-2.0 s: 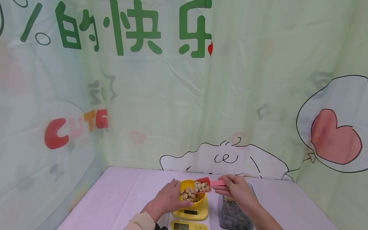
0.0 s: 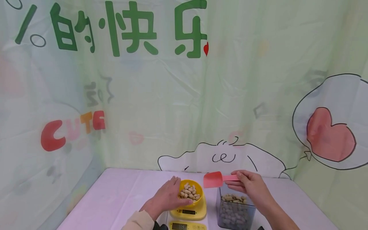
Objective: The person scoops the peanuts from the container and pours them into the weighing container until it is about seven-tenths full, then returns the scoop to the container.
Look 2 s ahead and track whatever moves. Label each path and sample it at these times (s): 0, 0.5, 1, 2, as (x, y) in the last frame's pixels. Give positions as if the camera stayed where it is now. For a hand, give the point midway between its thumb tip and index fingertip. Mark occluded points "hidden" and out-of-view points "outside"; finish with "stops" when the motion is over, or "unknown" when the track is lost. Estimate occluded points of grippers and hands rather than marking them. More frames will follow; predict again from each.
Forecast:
pink plastic scoop: (217, 180) (233, 180) (241, 188) (245, 199)
left hand: (195, 190) (208, 186) (227, 188) (235, 191)
right hand: (242, 172) (261, 173) (270, 181) (264, 190)

